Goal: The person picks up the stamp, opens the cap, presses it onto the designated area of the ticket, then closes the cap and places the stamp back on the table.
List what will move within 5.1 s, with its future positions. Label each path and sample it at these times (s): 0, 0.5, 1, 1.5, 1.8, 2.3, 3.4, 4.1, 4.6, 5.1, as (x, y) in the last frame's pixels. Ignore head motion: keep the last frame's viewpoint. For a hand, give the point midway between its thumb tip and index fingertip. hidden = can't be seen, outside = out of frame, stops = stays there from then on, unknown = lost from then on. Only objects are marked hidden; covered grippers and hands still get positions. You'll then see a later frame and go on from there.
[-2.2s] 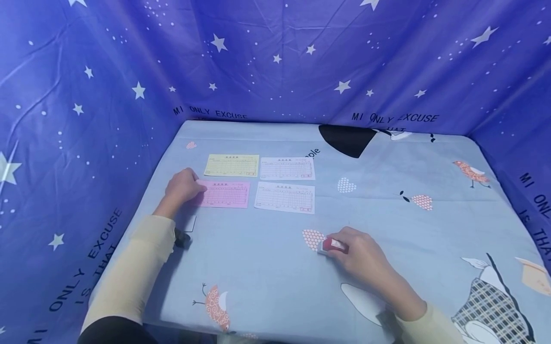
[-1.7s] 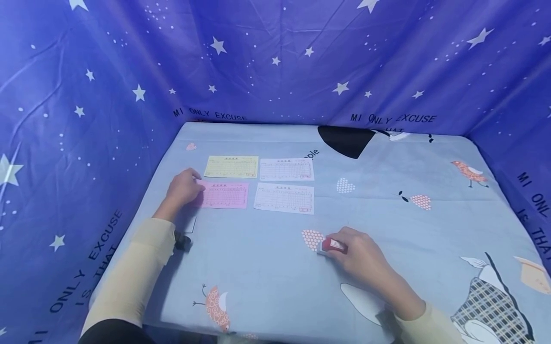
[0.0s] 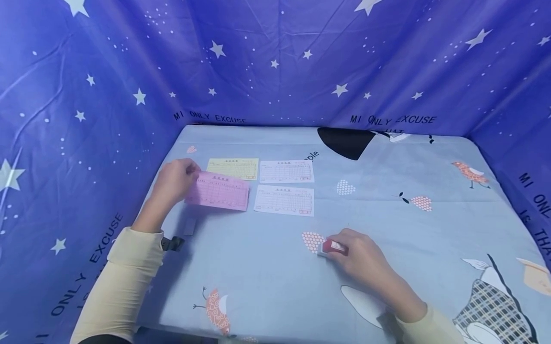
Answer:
pink ticket: (220, 192) (219, 188) (258, 188) (296, 216) (311, 231) (307, 241) (298, 246) stops
red stamp: (333, 247) (333, 247) (332, 248) (336, 250) (347, 247) (351, 243) (345, 240) (325, 253) stops
left hand: (198, 173) (207, 170) (244, 179) (277, 205) (293, 211) (288, 218) (275, 227) stops
right hand: (330, 252) (330, 254) (330, 252) (333, 254) (341, 252) (348, 249) (344, 244) (326, 258) (326, 263) (326, 264)

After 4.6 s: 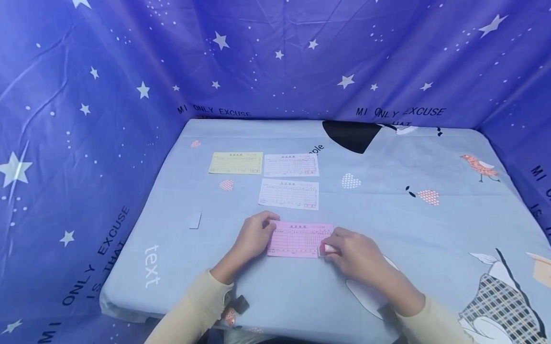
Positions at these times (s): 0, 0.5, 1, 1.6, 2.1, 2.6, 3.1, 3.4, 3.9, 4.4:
left hand: (280, 223) (281, 223) (274, 222) (274, 228) (276, 232) stops

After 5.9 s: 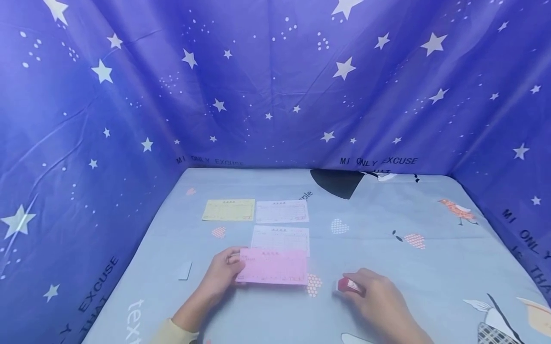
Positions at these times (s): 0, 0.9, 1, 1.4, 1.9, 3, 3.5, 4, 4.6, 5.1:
pink ticket: (272, 267) (233, 239) (229, 237) (225, 236) stops
translucent stamp cap: (184, 270) (184, 270) (184, 270) (184, 270) (184, 270) (184, 270) (184, 270) (184, 270) (184, 270) (190, 259)
left hand: (248, 258) (210, 232) (206, 231) (200, 226) (199, 225) (193, 227) (193, 231) (191, 246) (193, 258) (188, 264)

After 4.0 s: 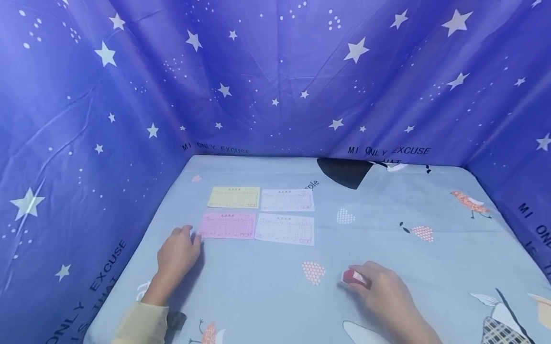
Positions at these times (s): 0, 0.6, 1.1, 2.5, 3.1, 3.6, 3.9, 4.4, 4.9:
red stamp: (354, 277) (354, 277) (355, 276) (352, 269) (346, 264) (346, 263) (344, 261) (338, 256) (334, 256)
translucent stamp cap: (192, 252) (192, 252) (194, 247) (231, 243) (260, 241) (270, 244) (271, 245) (278, 252) (287, 256)
left hand: (196, 234) (199, 246) (193, 251) (239, 244) (268, 244) (282, 246) (284, 248) (292, 255) (302, 260)
right hand: (353, 280) (355, 280) (355, 280) (351, 274) (344, 269) (343, 266) (342, 264) (336, 261) (331, 260)

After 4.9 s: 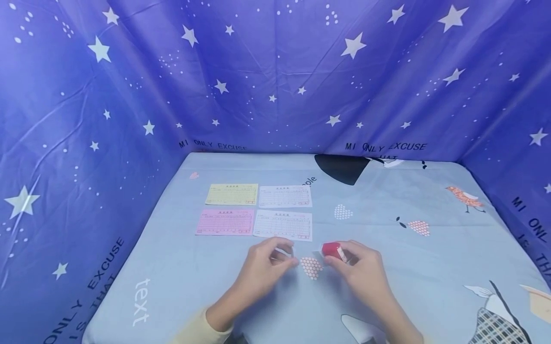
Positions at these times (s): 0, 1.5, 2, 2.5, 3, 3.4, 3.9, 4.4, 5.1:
red stamp: (332, 251) (325, 257) (326, 256) (325, 255) (325, 254) (328, 255) (333, 256) (357, 244) (367, 239)
translucent stamp cap: (286, 252) (304, 261) (306, 261) (306, 260) (306, 259) (309, 259) (309, 262) hidden hidden
left hand: (301, 256) (310, 263) (310, 261) (311, 260) (313, 259) (315, 260) (318, 262) (315, 266) (315, 270)
right hand: (329, 255) (321, 263) (321, 262) (322, 261) (321, 260) (323, 261) (329, 263) (355, 240) (369, 236)

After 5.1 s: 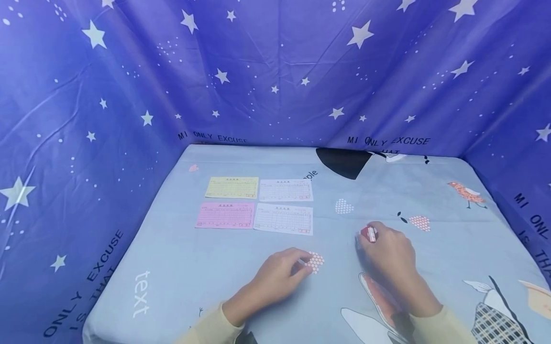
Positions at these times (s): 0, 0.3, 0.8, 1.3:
left hand: (316, 265) (314, 266) (310, 265) (305, 264)

